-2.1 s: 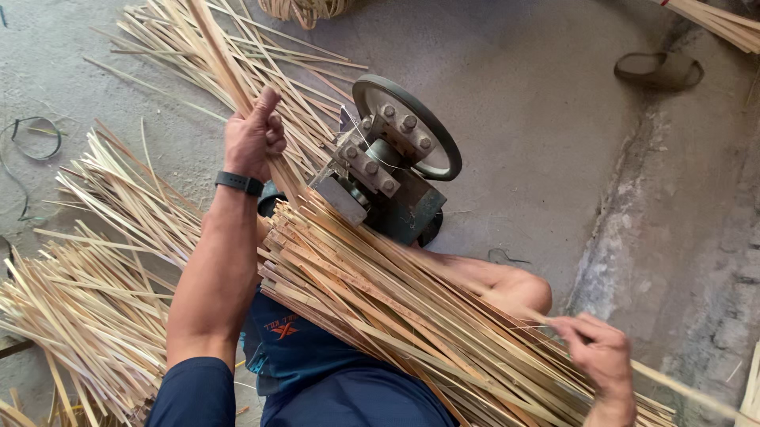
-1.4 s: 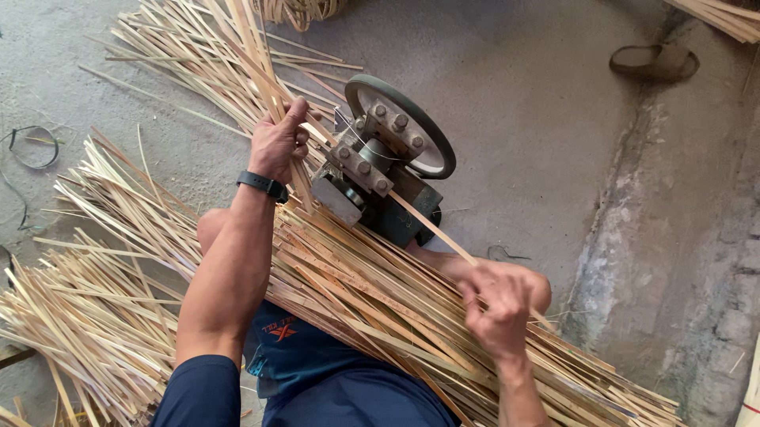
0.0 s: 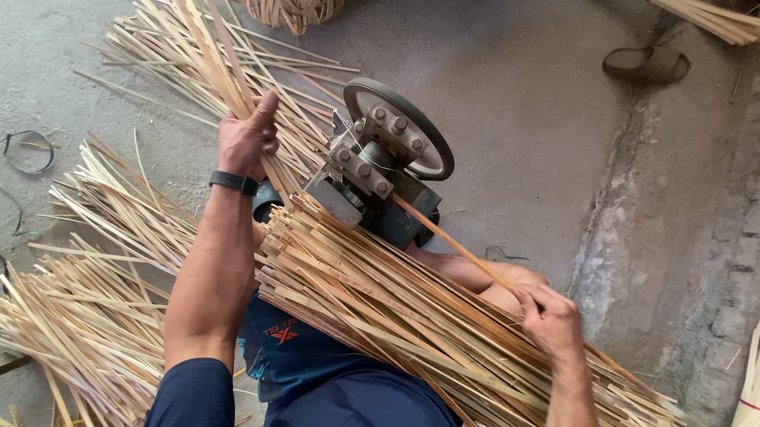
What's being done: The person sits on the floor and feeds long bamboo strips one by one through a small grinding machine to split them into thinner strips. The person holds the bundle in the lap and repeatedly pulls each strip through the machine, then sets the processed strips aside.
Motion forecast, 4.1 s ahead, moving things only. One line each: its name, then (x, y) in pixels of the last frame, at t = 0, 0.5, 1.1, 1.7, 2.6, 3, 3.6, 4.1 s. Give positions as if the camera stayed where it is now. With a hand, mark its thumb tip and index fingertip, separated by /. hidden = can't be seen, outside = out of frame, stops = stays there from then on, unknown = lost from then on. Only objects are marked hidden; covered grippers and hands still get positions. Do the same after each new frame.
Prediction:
bunch of split bamboo strips: (237, 101) (269, 96) (238, 82) (255, 94) (211, 84) (256, 95) (261, 89) (229, 82)
long bamboo strip: (511, 288) (394, 195) hidden hidden hidden hidden hidden hidden
long bamboo strip: hidden hidden (555, 323) (454, 244) hidden hidden hidden hidden
long bamboo strip: hidden hidden hidden hidden (522, 292) (395, 199) (234, 46) hidden
left hand: (270, 97)/(266, 107) (302, 103)/(303, 111) (259, 66)/(264, 74) (290, 99)/(289, 103) (221, 65)/(236, 74) (283, 96)/(281, 99) (285, 90)/(288, 93) (265, 103)/(273, 114)
right hand: (519, 290)/(514, 283) (441, 284)/(445, 276) (514, 303)/(513, 294) (431, 269)/(437, 254) (485, 269)/(485, 261) (419, 279)/(424, 269) (439, 309)/(442, 299) (536, 297)/(538, 290)

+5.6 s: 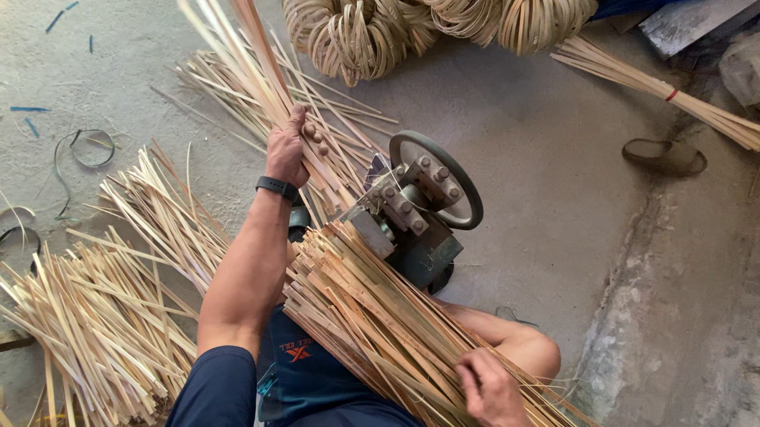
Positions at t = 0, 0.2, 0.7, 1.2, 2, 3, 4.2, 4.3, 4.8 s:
bunch of split bamboo strips: (279, 107) (279, 108) (315, 121) (328, 124) (292, 109) (326, 115) (327, 118) (329, 117) (304, 111)
long bamboo strip: hidden (513, 351) (507, 325) (368, 163) hidden hidden hidden hidden hidden
long bamboo strip: hidden hidden hidden hidden hidden (449, 371) (388, 184) (363, 153) hidden
left hand: (297, 107)/(307, 114) (299, 108)/(303, 122) (345, 140)/(340, 136) (352, 129)/(351, 134) (317, 112)/(316, 117) (354, 133)/(352, 128) (354, 129)/(352, 127) (356, 128)/(354, 126) (325, 110)/(329, 122)
right hand: (462, 368)/(462, 363) (512, 353)/(511, 345) (455, 290)/(458, 275) (440, 333)/(444, 323) (535, 342)/(532, 339) (446, 375)/(451, 360) (439, 337)/(443, 324) (448, 338)/(449, 328) (495, 309)/(493, 304)

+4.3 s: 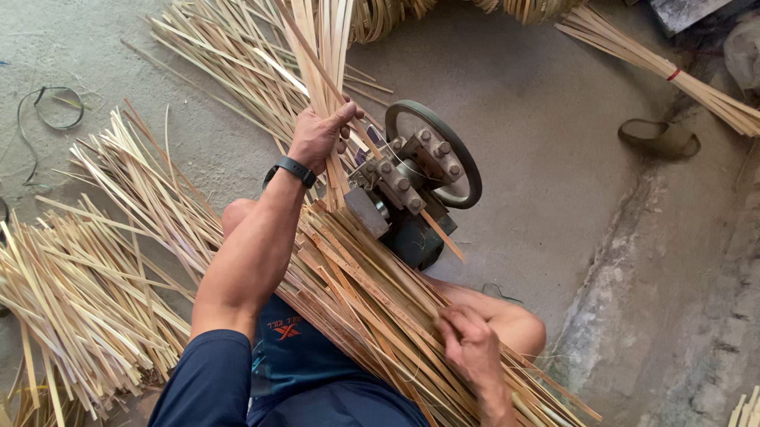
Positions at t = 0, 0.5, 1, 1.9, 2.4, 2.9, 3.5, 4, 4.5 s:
bunch of split bamboo strips: (324, 93) (297, 85) (310, 91) (278, 86) (320, 91) (315, 87) (290, 88) (318, 97) (327, 95)
long bamboo strip: hidden (509, 318) (426, 218) hidden hidden hidden hidden hidden hidden
long bamboo strip: hidden hidden hidden (518, 321) (406, 198) (319, 75) hidden hidden hidden
long bamboo strip: hidden hidden hidden hidden hidden hidden (518, 330) (487, 297) (367, 148)
left hand: (353, 106)/(350, 104) (320, 85)/(323, 99) (345, 103)/(335, 97) (306, 87)/(302, 86) (348, 104)/(343, 94) (341, 93)/(340, 91) (320, 88)/(315, 82) (351, 122)/(340, 110) (354, 109)/(351, 112)
right hand: (440, 324)/(441, 314) (488, 296)/(486, 292) (425, 311)/(433, 296) (505, 316)/(509, 305) (436, 319)/(442, 306) (435, 330)/(439, 321) (519, 334)/(521, 323) (471, 301)/(478, 286) (439, 319)/(442, 315)

